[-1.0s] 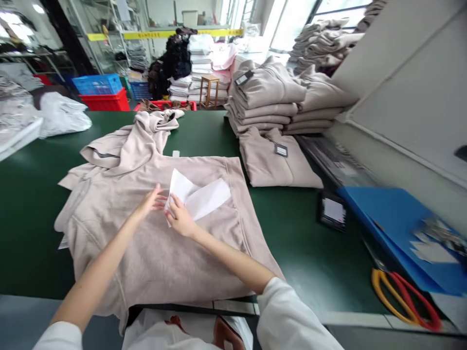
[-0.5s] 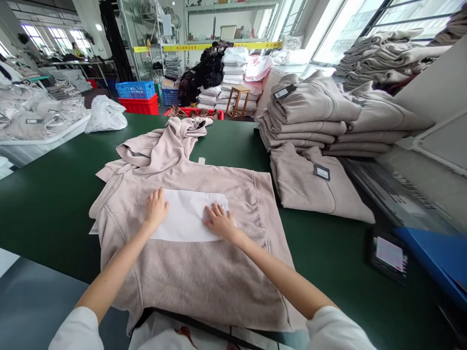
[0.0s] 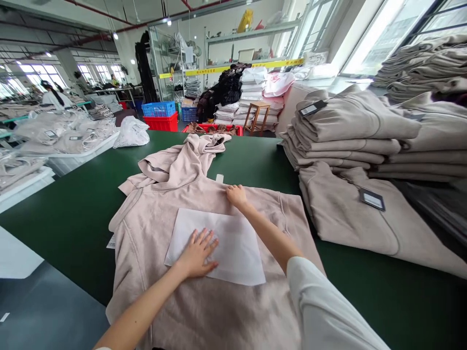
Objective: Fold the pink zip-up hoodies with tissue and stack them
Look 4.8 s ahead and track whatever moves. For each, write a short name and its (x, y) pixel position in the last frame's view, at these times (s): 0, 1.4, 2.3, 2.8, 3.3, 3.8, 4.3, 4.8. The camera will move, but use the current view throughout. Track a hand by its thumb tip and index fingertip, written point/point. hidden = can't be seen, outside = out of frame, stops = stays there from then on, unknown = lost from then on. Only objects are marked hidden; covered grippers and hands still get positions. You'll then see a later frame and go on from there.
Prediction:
pink zip-up hoodie: (208, 267) (214, 249) (214, 249) (214, 249) (214, 249) (213, 248) (216, 248) (216, 227)
white tissue paper sheet: (217, 246) (224, 236) stops
small white desiccant packet: hidden hidden outside (223, 228) stops
left hand: (216, 263)/(219, 240) (216, 210)/(209, 199) (223, 232)/(217, 211) (225, 239)/(219, 214) (225, 240)/(219, 214) (260, 260)/(252, 226) (187, 176)/(187, 174) (183, 145)/(182, 148)
right hand: (229, 192)/(227, 192) outside outside (232, 227)/(233, 225) (265, 212)/(264, 204) (281, 198)/(279, 190) (269, 250)/(260, 242) (275, 243)/(265, 233)

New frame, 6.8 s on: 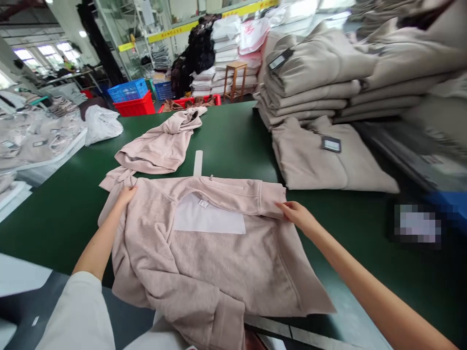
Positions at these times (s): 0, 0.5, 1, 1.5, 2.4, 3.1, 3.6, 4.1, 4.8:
pink zip-up hoodie: (204, 248) (182, 235) (182, 226) (193, 222) (193, 222) (207, 249) (210, 250) (206, 247) (198, 243)
left hand: (140, 184)/(137, 191) (132, 181)/(128, 182) (172, 181)/(170, 170) (265, 205)/(277, 197) (283, 195)/(281, 186) (131, 178)/(124, 181) (139, 177)/(136, 183) (132, 171)/(132, 175) (135, 175)/(134, 179)
right hand: (274, 201)/(280, 208) (278, 186)/(289, 198) (282, 213)/(282, 210) (287, 212)/(289, 204) (288, 213)/(282, 204) (284, 192)/(286, 193) (273, 185)/(281, 191) (277, 178)/(287, 189) (274, 190)/(283, 201)

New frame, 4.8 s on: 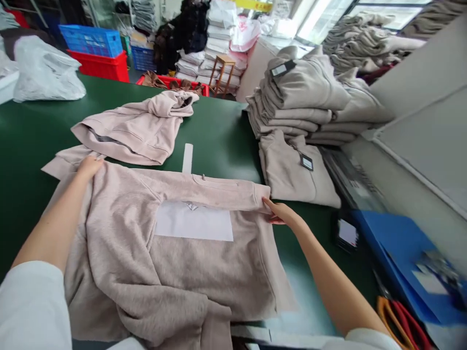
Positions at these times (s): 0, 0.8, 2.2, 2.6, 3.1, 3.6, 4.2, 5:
pink zip-up hoodie: (179, 248) (182, 240) (197, 271) (200, 261) (189, 245) (186, 247) (186, 251) (195, 248)
right hand: (261, 198)/(266, 209) (266, 182)/(262, 187) (230, 282)/(223, 264) (215, 267)/(213, 260) (264, 182)/(267, 187) (263, 191)/(262, 195) (229, 212)/(223, 211) (159, 298)/(151, 300)

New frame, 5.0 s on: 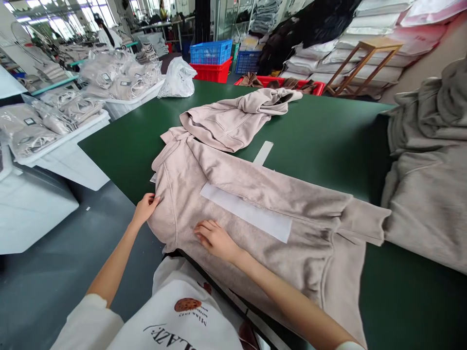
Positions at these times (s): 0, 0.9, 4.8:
pink zip-up hoodie: (241, 224) (241, 225) (231, 222)
left hand: (160, 197)/(156, 198) (148, 178)/(149, 185) (149, 184)/(144, 191)
right hand: (200, 236)/(194, 233) (198, 230)/(192, 228) (373, 308)/(404, 305)

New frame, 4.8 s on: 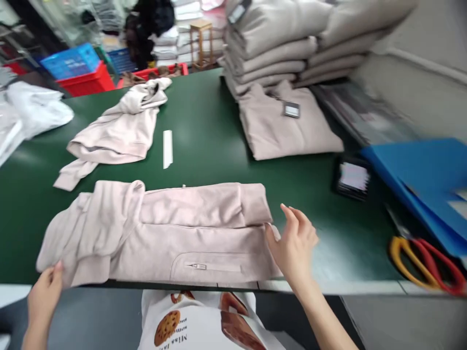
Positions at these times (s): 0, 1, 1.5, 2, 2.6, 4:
pink zip-up hoodie: (164, 233) (128, 248) (161, 242) (159, 259) (158, 243) (159, 239)
left hand: (61, 264)/(63, 275) (45, 296)/(47, 305) (87, 254)/(113, 244) (51, 274)/(83, 242) (52, 267)/(73, 248) (145, 197)/(140, 203)
right hand: (262, 221)/(270, 206) (75, 108)/(87, 104) unknown

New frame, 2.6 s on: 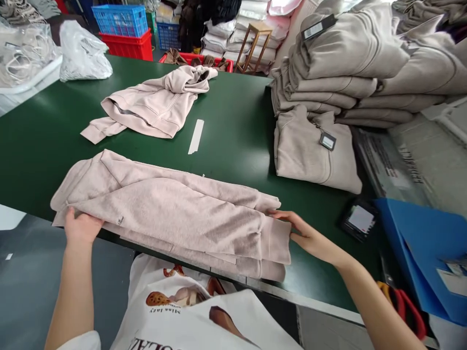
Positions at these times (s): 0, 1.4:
left hand: (75, 201)/(92, 192) (169, 170)/(161, 175)
right hand: (285, 233)/(272, 221) (272, 237)/(278, 247)

